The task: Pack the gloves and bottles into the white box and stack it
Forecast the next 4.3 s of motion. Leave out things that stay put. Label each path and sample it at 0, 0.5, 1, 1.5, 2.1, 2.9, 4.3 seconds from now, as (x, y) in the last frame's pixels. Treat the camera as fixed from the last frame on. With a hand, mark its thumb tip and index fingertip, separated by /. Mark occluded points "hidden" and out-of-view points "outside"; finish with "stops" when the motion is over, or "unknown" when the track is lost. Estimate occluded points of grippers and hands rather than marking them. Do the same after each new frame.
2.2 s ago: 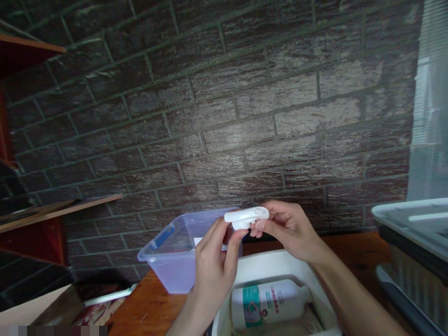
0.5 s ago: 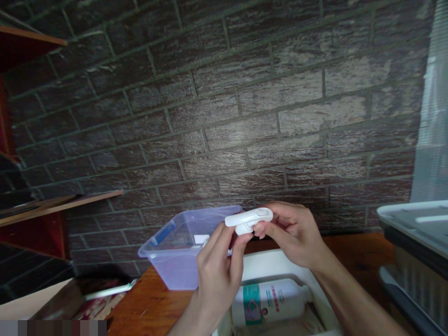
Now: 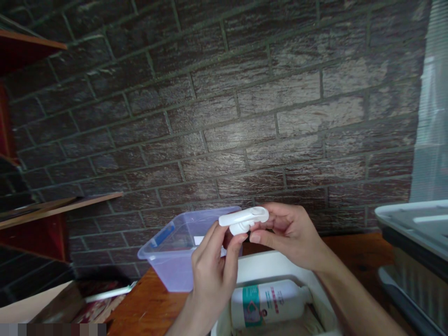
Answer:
white pump head with dip tube: (240, 226) (245, 229) (237, 222) (244, 216) (242, 219) (241, 217) (286, 196)
left hand: (239, 238)/(242, 223) (240, 242)/(243, 221) (234, 234)/(236, 215) (234, 233)/(236, 210) (230, 233)/(237, 220) (245, 244)/(239, 213) (245, 234)/(254, 231)
right hand: (253, 243)/(249, 224) (255, 234)/(250, 218) (255, 243)/(249, 214) (265, 218)/(258, 198) (255, 220)/(251, 207) (250, 240)/(249, 191) (299, 180)/(293, 177)

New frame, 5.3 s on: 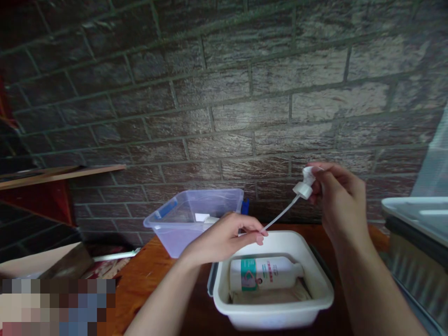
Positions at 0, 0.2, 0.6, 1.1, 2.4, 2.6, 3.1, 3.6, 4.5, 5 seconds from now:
white pump head with dip tube: (302, 189) (297, 200) (292, 233) (295, 233) (295, 277) (296, 282) (297, 279) (295, 271) stops
left hand: (266, 237)/(268, 242) (264, 243)/(266, 248) (257, 258)/(260, 265) (256, 260)/(261, 269) (253, 298)/(264, 314) (261, 295)/(258, 306) (260, 304)/(266, 319) (273, 265)/(270, 277) (232, 196)/(231, 203) (213, 214)/(213, 210)
right hand: (314, 168)/(308, 166) (302, 182)/(298, 182) (296, 215)/(300, 221) (296, 221)/(293, 230) (297, 268)/(285, 262) (290, 262)/(282, 252) (290, 256)/(288, 263) (275, 228)/(279, 242) (268, 188)/(270, 197) (215, 214)/(217, 209)

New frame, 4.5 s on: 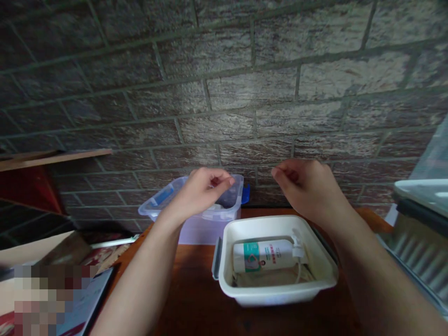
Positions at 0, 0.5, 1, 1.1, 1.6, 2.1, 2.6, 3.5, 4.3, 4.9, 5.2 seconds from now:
small clear foam pump bottle: (212, 210) (212, 210) (208, 213) (207, 212) (205, 168) (259, 141) (259, 176) (253, 180) (272, 180) stops
left hand: (234, 181)/(233, 188) (211, 200)/(211, 196) unknown
right hand: (275, 172)/(275, 181) (214, 200)/(216, 195) (218, 211)/(220, 208) (214, 203)/(216, 200) (225, 153)/(228, 152) (265, 140)/(247, 146) (270, 171)/(262, 156) (266, 183)/(253, 163) (290, 163)/(264, 170) stops

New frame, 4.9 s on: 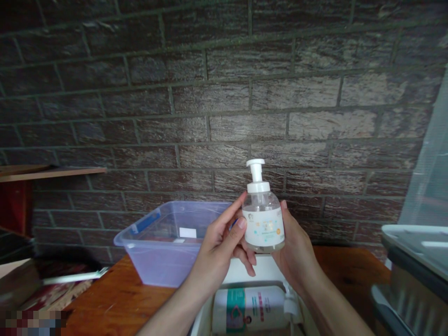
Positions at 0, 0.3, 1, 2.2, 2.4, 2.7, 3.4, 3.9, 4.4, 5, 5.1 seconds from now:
small clear foam pump bottle: (262, 217) (263, 217) (263, 218) (265, 220) (266, 220) (267, 217) (260, 211) (250, 210) (244, 208) (238, 219) (238, 219)
left hand: (249, 218)/(243, 195) (247, 217)/(243, 195) (247, 221)/(244, 197) (276, 253)/(243, 194) (278, 256)/(243, 195) (271, 250)/(245, 196) (259, 237)/(241, 196) (264, 238)/(239, 192) (243, 225)/(231, 194) (232, 213)/(237, 199) (230, 210)/(238, 199)
right hand: (281, 201)/(253, 205) (281, 201)/(254, 201) (282, 201)/(259, 200) (286, 205)/(262, 200) (286, 203)/(260, 199) (287, 203)/(267, 197) (277, 209)/(269, 188) (260, 219)/(261, 189) (262, 218)/(260, 190) (242, 249)/(253, 194) (240, 254)/(251, 193)

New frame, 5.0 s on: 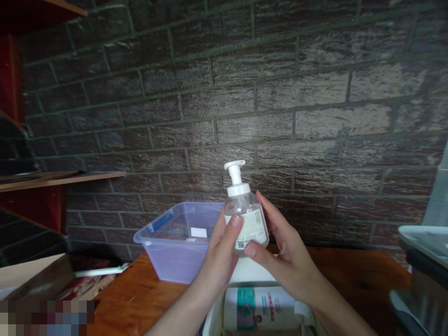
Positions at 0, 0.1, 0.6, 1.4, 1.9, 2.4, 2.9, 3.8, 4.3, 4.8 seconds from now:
left hand: (239, 212)/(244, 200) (237, 210)/(245, 199) (249, 215)/(248, 202) (247, 215)/(249, 200) (239, 215)/(247, 202) (244, 216)/(249, 201) (247, 217)/(251, 202) (251, 222)/(248, 204) (239, 221)/(250, 202) (266, 235)/(251, 205)
right hand: (249, 247)/(259, 194) (248, 252)/(258, 193) (240, 261)/(262, 194) (245, 254)/(263, 195) (242, 266)/(260, 197) (241, 260)/(263, 195) (242, 262)/(261, 196) (256, 245)/(258, 198) (254, 251)/(259, 196) (256, 241)/(258, 198)

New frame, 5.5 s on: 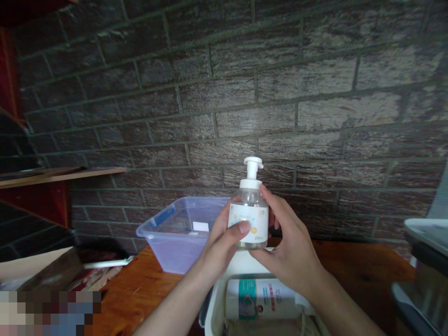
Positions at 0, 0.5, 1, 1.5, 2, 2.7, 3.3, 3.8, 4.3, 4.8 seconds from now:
small clear foam pump bottle: (249, 214) (254, 211) (256, 209) (253, 210) (238, 204) (240, 207) (250, 210) (263, 215) stops
left hand: (249, 222)/(253, 199) (242, 210)/(250, 196) (254, 216)/(259, 199) (243, 207)/(254, 198) (232, 202)/(248, 199) (228, 201)/(248, 200) (242, 207)/(249, 198) (260, 223)/(260, 198) (276, 238)/(263, 199) (251, 218)/(256, 198)
right hand: (255, 238)/(262, 187) (258, 234)/(265, 187) (261, 232)/(265, 186) (262, 236)/(263, 186) (265, 231)/(266, 190) (263, 219)/(255, 198) (266, 211)/(251, 198) (264, 215)/(260, 203) (287, 203)/(265, 198) (284, 204)/(268, 200)

